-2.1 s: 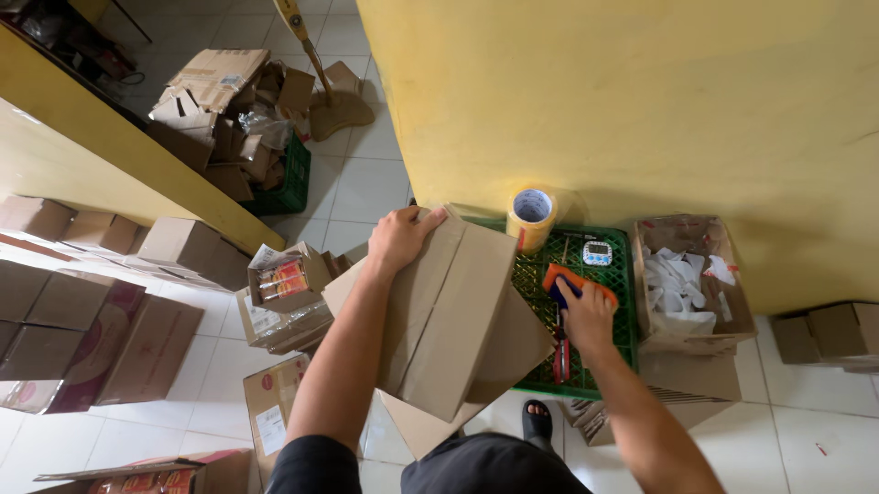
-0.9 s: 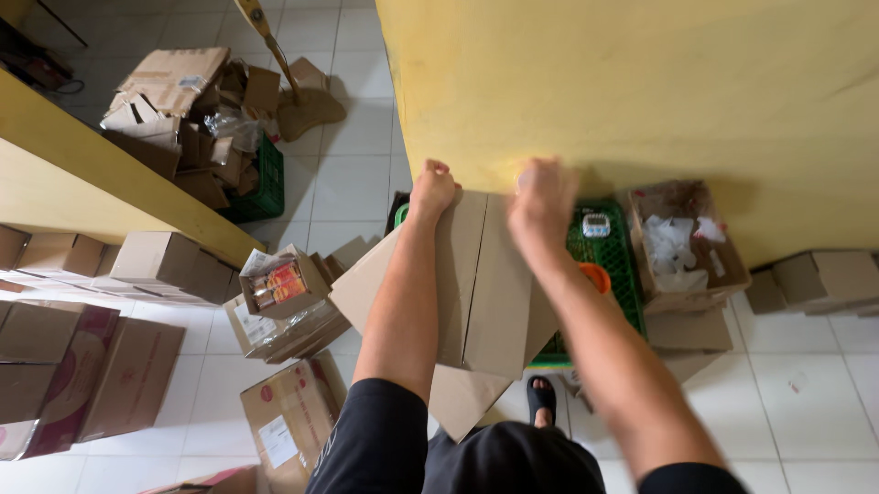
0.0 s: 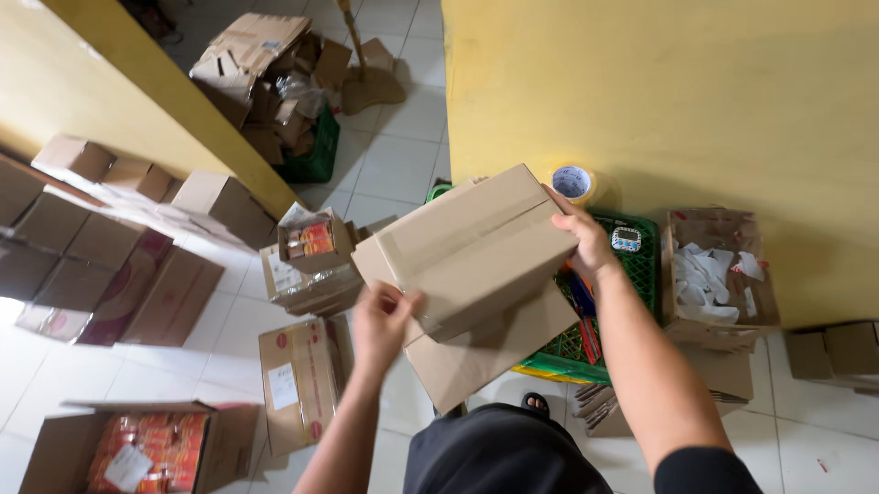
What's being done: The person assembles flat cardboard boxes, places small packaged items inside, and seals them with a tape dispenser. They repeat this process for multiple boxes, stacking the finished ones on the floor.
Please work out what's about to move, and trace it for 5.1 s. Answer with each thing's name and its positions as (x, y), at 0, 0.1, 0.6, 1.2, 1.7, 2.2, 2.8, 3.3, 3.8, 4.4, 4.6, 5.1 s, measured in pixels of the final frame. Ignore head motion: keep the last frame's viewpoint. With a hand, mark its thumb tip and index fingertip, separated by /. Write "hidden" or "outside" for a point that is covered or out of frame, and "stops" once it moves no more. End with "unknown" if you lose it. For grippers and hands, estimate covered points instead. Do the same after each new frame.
plain cardboard box: (474, 251) (485, 254) (503, 260) (515, 247) (515, 247) (522, 248) (506, 256) (486, 261) (486, 272) (431, 269) (364, 256) (119, 407)
orange and blue tape dispenser: (580, 291) (580, 291) (584, 285) (617, 251) (615, 259) (622, 268) (592, 287) (516, 282) stops
left hand: (420, 292)/(401, 301) (438, 309)/(415, 323) (511, 282)/(484, 286) (567, 206)/(573, 224) (500, 158)/(494, 168) (529, 184)/(508, 182) (529, 179)/(512, 181) (537, 181)/(514, 185) (525, 159)/(517, 149) (429, 333)/(395, 309) (382, 354)/(317, 304) outside
right hand: (560, 212)/(541, 184) (572, 207)/(549, 187) (580, 302)/(587, 269) (597, 278)/(634, 234) (617, 293)/(620, 242) (624, 298)/(621, 245) (587, 308)/(578, 276) (572, 228)/(569, 234) (589, 230)/(583, 224) (512, 214)/(528, 217) (492, 217)/(514, 188) (221, 358)/(239, 327)

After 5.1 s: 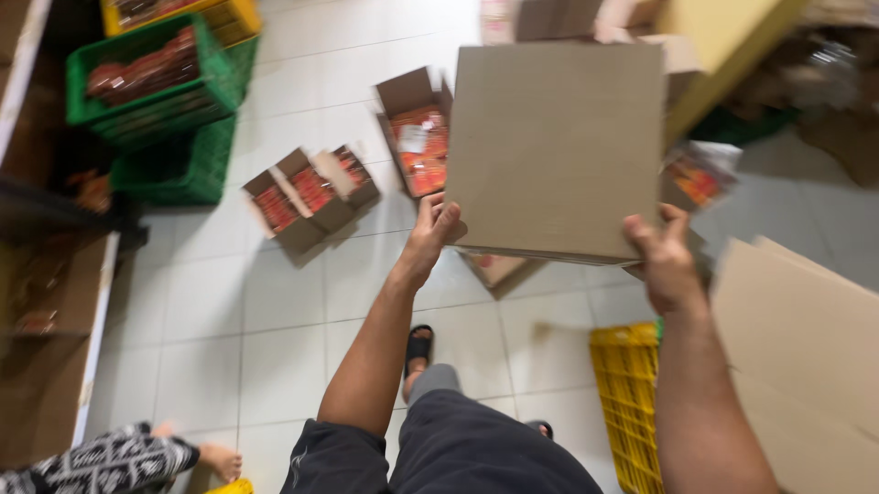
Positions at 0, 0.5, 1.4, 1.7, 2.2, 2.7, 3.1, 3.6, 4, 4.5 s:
plain cardboard box: (556, 151) (352, 141) (301, 181) (268, 166) stops
foldable cardboard box: (803, 357) (803, 357) (803, 357) (803, 357) (803, 357) (803, 357) (803, 357) (832, 369) outside (839, 392)
left hand: (450, 205)/(453, 197) (303, 188)/(296, 188) (281, 220)/(259, 211) (309, 213)/(291, 195) (427, 252)/(435, 214) (548, 347)/(556, 326) (617, 366)/(607, 365) (673, 368)/(658, 376) (825, 290)/(821, 278) outside
right hand: (643, 218)/(653, 205) (404, 162)/(411, 140) (333, 197)/(346, 173) (372, 230)/(395, 217) (472, 298)/(505, 295) (535, 420)/(563, 425) (621, 413)/(650, 416) (714, 426)/(769, 409) (780, 423)/(804, 408) (775, 461)/(774, 425)

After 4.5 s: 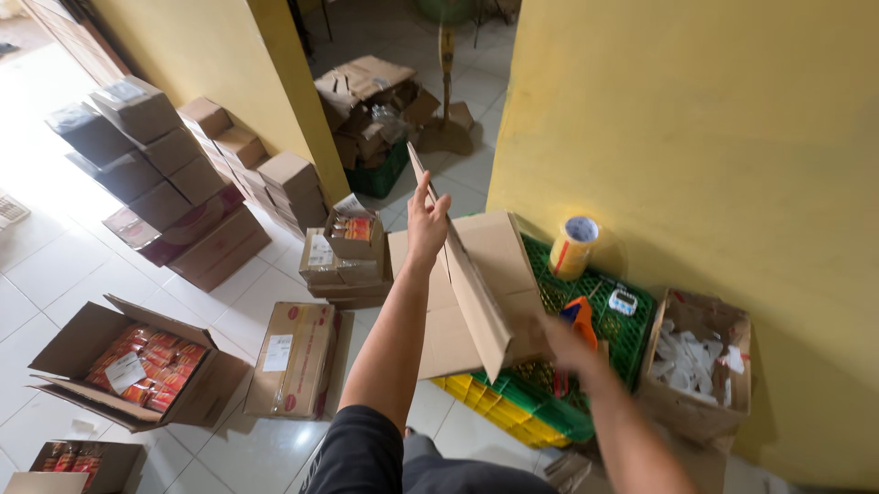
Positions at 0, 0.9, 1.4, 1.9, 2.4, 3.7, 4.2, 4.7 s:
foldable cardboard box: (464, 274) (467, 258) (473, 248) (463, 251) (479, 272) (473, 266) (470, 273) (494, 238)
left hand: (447, 199)/(426, 175) (461, 172)/(448, 151) (434, 183)/(447, 160) (445, 208)/(467, 191) (475, 222)/(474, 224) (454, 223)/(432, 212) (457, 223)/(439, 214) (480, 178)/(461, 172)
right hand: (527, 338)/(511, 319) (481, 273)/(478, 246) (559, 268)/(555, 236) (461, 285)/(473, 279) (467, 270)/(475, 279) (481, 221)/(498, 207) (468, 220)/(483, 199) (493, 176)/(499, 162)

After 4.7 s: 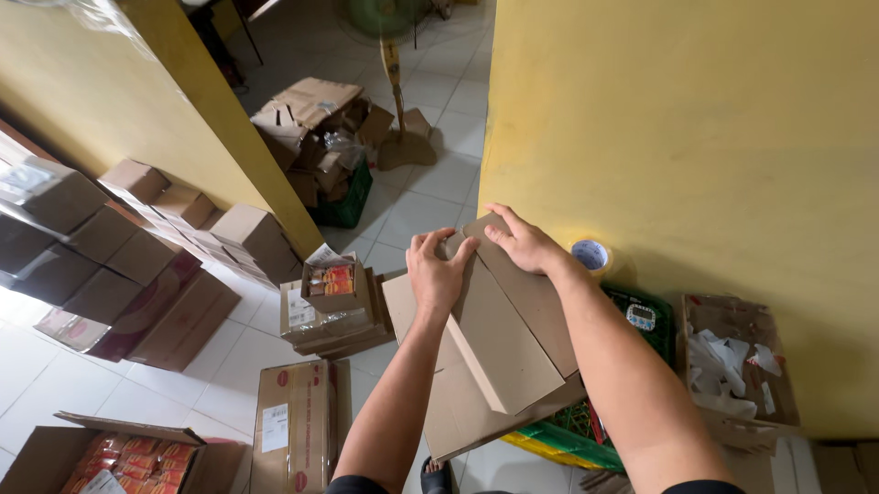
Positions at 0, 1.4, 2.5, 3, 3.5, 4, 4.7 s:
foldable cardboard box: (511, 316) (503, 315) (508, 317) (514, 336) (508, 331) stops
orange and blue tape dispenser: (603, 361) (603, 361) (615, 341) (504, 272) (493, 272) stops
left hand: (477, 239)/(452, 231) (475, 229)/(470, 234) (452, 234)/(443, 240) (455, 237)/(453, 237) (459, 220)/(465, 244) (445, 226)/(444, 228) (457, 253)/(438, 240)
right hand: (488, 227)/(490, 205) (453, 309)/(490, 242) (613, 358)/(640, 329) (498, 290)/(511, 241) (498, 298)/(507, 249) (495, 295)/(504, 246) (499, 301)/(503, 256)

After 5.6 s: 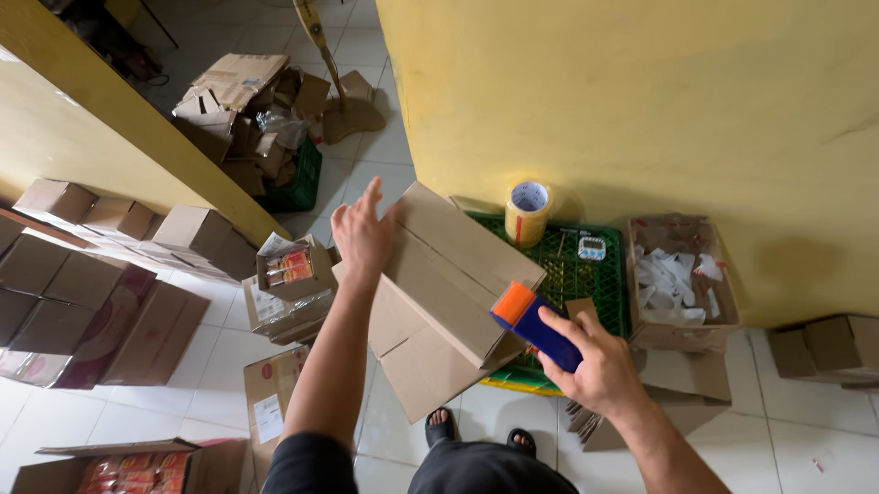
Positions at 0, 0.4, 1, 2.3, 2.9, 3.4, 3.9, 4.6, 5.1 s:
foldable cardboard box: (450, 272) (448, 262) (448, 273) (447, 274) (436, 278) stops
orange and blue tape dispenser: (537, 327) (570, 343) (569, 370) (521, 295) (479, 345) (461, 273) (367, 216) (433, 138) (462, 139)
left hand: (398, 204)/(375, 176) (508, 338)/(500, 266) (525, 352)/(516, 307) (397, 234)/(365, 207) (409, 300)/(387, 248) (396, 297)/(389, 250) (397, 228)/(415, 235) (379, 175)/(383, 183) (406, 188)/(383, 192)
right hand: (542, 356)/(544, 308) (565, 370)/(566, 327) (551, 363)/(540, 330) (559, 293)/(543, 254) (526, 332)/(512, 305) (515, 290)/(523, 257) (469, 269)/(482, 225) (513, 210)/(495, 167) (520, 209)/(502, 169)

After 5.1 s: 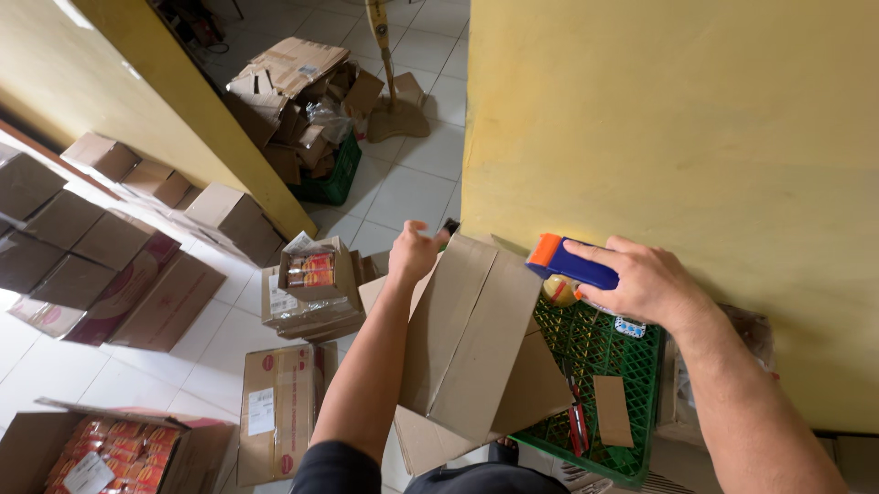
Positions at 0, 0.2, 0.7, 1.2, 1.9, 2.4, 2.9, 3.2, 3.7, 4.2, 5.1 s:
foldable cardboard box: (464, 333) (467, 331) (470, 340) (469, 337) (480, 331) (451, 338) (465, 333) (477, 340) (473, 357) (496, 362) (496, 362)
orange and blue tape dispenser: (571, 263) (583, 264) (572, 326) (580, 403) (580, 403) (580, 403) (580, 403) (580, 403) (581, 379) (667, 419) (653, 382)
left hand: (454, 228)/(426, 224) (476, 235)/(449, 236) (481, 237)/(459, 244) (479, 233)/(463, 239) (464, 221)/(464, 220) (461, 222)/(466, 223) (400, 321)/(382, 320) (429, 402)/(400, 392) (445, 347)/(427, 282) (574, 329)/(577, 336) (512, 224)/(509, 227)
right hand: (580, 290)/(569, 242) (590, 297)/(578, 246) (562, 342)/(563, 303) (574, 332)/(578, 315) (549, 251)/(548, 251) (391, 459)/(427, 375) (591, 305)/(582, 277) (584, 298)/(576, 276) (567, 392)/(582, 360) (604, 404)/(662, 390) (611, 383)/(633, 328)

